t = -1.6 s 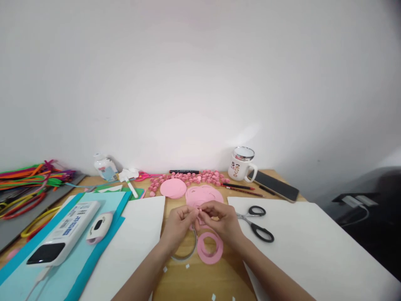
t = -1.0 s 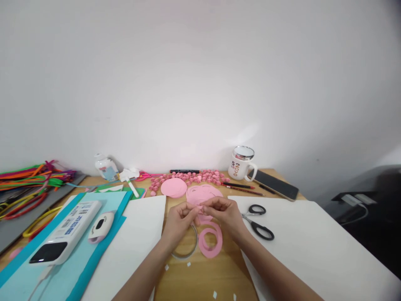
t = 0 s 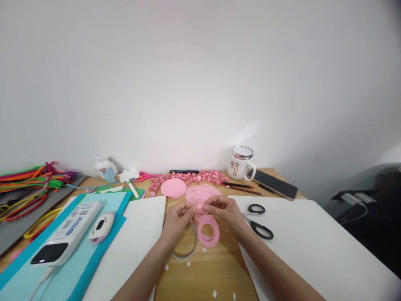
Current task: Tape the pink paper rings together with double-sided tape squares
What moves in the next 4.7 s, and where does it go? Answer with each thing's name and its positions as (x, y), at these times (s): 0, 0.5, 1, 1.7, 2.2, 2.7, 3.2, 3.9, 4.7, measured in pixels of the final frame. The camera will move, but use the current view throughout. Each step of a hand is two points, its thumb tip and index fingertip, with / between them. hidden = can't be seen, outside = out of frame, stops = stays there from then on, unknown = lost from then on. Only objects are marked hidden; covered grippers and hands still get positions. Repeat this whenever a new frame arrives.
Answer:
pink paper spiral strip: (207, 227) (207, 227) (206, 224) (211, 238) (203, 219) (204, 219) (206, 221) (206, 219) (202, 216)
left hand: (199, 207)/(199, 213) (198, 207)/(199, 213) (199, 207)/(200, 210) (199, 209)/(205, 202) (200, 210)/(205, 210) (198, 208)/(201, 201) (199, 209)/(203, 204) stops
right hand: (205, 208)/(206, 205) (207, 206)/(206, 203) (208, 204)/(204, 199) (210, 201)/(208, 198) (208, 205)/(209, 203) (209, 203)/(205, 199) stops

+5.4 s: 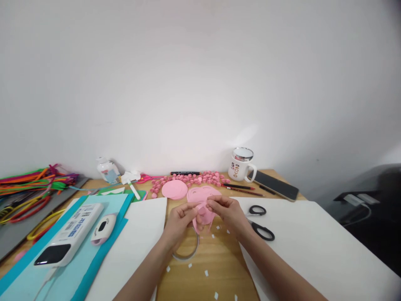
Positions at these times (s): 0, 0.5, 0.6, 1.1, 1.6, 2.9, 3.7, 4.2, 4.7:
left hand: (200, 210)/(204, 205) (200, 209)/(204, 206) (200, 210)/(203, 206) (199, 209)/(203, 205) (199, 209)/(202, 202) (201, 210)/(203, 203) (199, 210)/(201, 212) stops
right hand: (210, 202)/(208, 201) (209, 205)/(209, 204) (210, 204)/(209, 202) (209, 205)/(209, 204) (210, 204)/(207, 201) (210, 204)/(207, 201) (206, 207)/(204, 205) stops

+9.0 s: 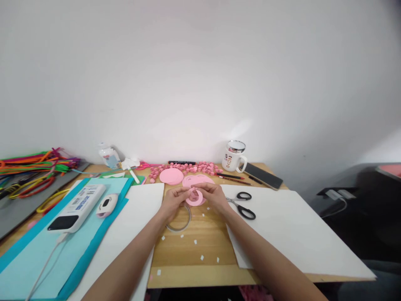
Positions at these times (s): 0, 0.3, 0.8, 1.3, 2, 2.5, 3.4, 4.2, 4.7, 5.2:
left hand: (193, 192)/(195, 191) (194, 194)/(196, 193) (194, 194)/(196, 192) (194, 195)/(195, 190) (194, 196)/(195, 192) (194, 195)/(194, 192) (193, 196)/(190, 200) (192, 197)/(189, 200) (193, 198)/(190, 201) (190, 193)/(188, 196)
right hand: (198, 190)/(195, 187) (197, 192)/(199, 190) (198, 190)/(196, 186) (198, 189)/(195, 187) (197, 192)/(196, 189) (196, 193)/(196, 190) (208, 194)/(206, 191) (174, 286)/(170, 271) (185, 290)/(179, 286) outside

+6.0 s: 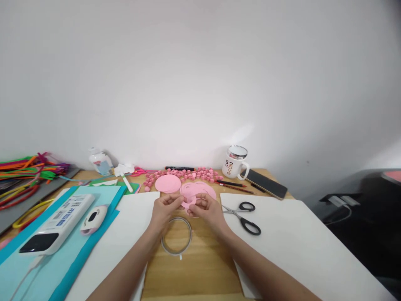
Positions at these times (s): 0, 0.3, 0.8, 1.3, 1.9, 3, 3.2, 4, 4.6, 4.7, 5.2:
left hand: (184, 199)/(183, 199) (191, 205)/(189, 203) (195, 211)/(191, 203) (190, 204)/(188, 206) (194, 206)/(192, 204) (194, 206)/(194, 203) (193, 206)/(193, 203) (192, 210)/(196, 207) (195, 209)/(195, 206) stops
right hand: (190, 206)/(195, 199) (197, 202)/(201, 196) (195, 203)/(198, 196) (194, 203)/(196, 201) (190, 212)/(192, 206) (194, 205)/(196, 203) (193, 207)/(192, 205) (195, 210)/(194, 212) stops

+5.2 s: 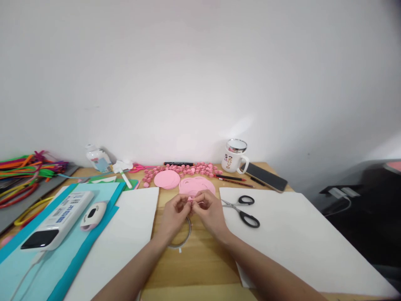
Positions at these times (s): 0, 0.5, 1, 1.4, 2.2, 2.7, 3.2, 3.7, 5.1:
pink paper spiral strip: (191, 199) (192, 198) (183, 200) (183, 201) (174, 193) (171, 190) (161, 186) (174, 192) (174, 193)
double-sided tape roll: (176, 230) (176, 230) (176, 230) (176, 230) (166, 231) (162, 227) (154, 225) (163, 229) (162, 234)
black-handled scissors: (242, 210) (242, 210) (242, 210) (242, 210) (242, 210) (242, 210) (242, 210) (238, 209) (188, 239)
flat spiral-cut pink paper disc: hidden hidden hidden hidden (192, 199) (165, 255) (173, 213) stops
left hand: (194, 202)/(195, 200) (193, 203)/(194, 196) (183, 199)/(185, 192) (182, 203)/(187, 196) (173, 194)/(175, 187) (173, 192)/(172, 184) (164, 187)/(164, 179) (174, 194)/(175, 186) (175, 194)/(177, 187)
right hand: (193, 203)/(194, 206) (193, 204)/(194, 207) (186, 211)/(188, 212) (196, 215)/(190, 212) (172, 238)/(173, 212) outside (190, 242)/(180, 236) (254, 223)/(236, 205) (187, 252)/(175, 226)

